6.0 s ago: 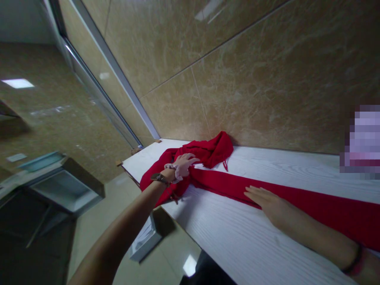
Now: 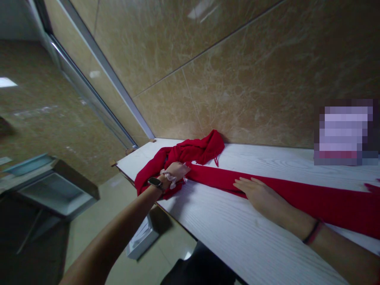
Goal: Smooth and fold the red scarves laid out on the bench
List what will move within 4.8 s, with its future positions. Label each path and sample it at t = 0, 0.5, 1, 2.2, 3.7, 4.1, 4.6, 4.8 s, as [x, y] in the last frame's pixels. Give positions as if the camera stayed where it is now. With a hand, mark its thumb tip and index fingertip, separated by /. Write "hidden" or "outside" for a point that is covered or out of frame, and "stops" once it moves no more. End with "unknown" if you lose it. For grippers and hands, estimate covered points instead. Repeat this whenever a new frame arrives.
red fringed scarf: [273, 190] [282, 192] [328, 202] [322, 195] [317, 194] [300, 191] [300, 185] [310, 191]
right hand: [249, 191]/[231, 186] [247, 195]/[230, 190] [247, 210]/[236, 192] [317, 208]/[308, 184] [315, 205]/[307, 186] unknown

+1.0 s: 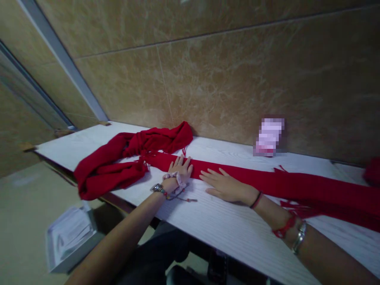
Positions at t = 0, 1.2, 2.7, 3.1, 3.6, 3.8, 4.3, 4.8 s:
red fringed scarf: [255, 179] [253, 176] [251, 176] [242, 175] [243, 171] [248, 174] [249, 176] [245, 175]
right hand: [206, 191]/[199, 178] [250, 184]/[247, 170] [249, 182]/[246, 171] unknown

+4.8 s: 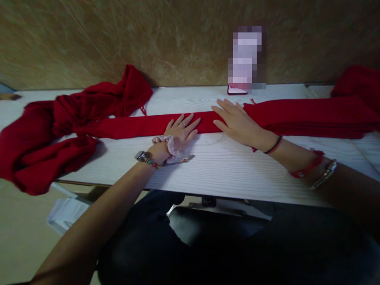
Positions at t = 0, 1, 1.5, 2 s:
left hand: [196, 131]/[200, 120] [196, 127]/[197, 116] [187, 125]/[187, 115] [134, 120]/[126, 114]
right hand: [214, 125]/[210, 111] [217, 132]/[213, 119] [222, 128]/[217, 116] [222, 126]/[217, 115]

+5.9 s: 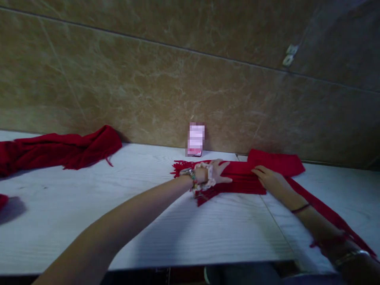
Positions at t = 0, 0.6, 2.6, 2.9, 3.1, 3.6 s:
red fringed scarf: [232, 176] [200, 172] [151, 175] stops
right hand: [260, 173]/[251, 170] [229, 172]/[221, 165] [188, 177]/[178, 169] [188, 177]/[177, 171] [188, 178]/[173, 171] [184, 177]/[173, 172]

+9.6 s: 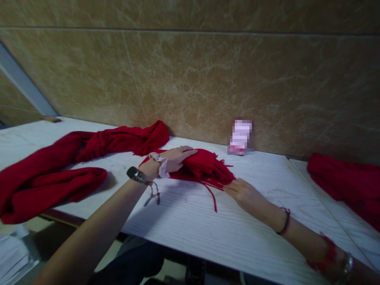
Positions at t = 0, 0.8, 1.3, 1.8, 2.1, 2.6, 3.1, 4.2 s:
right hand: [225, 191]/[221, 194] [269, 189]/[257, 179] [278, 176]/[270, 174] [260, 189]/[256, 190] [293, 194]/[286, 196] [278, 200]/[272, 204] [293, 196]/[285, 197] [266, 193]/[257, 184]

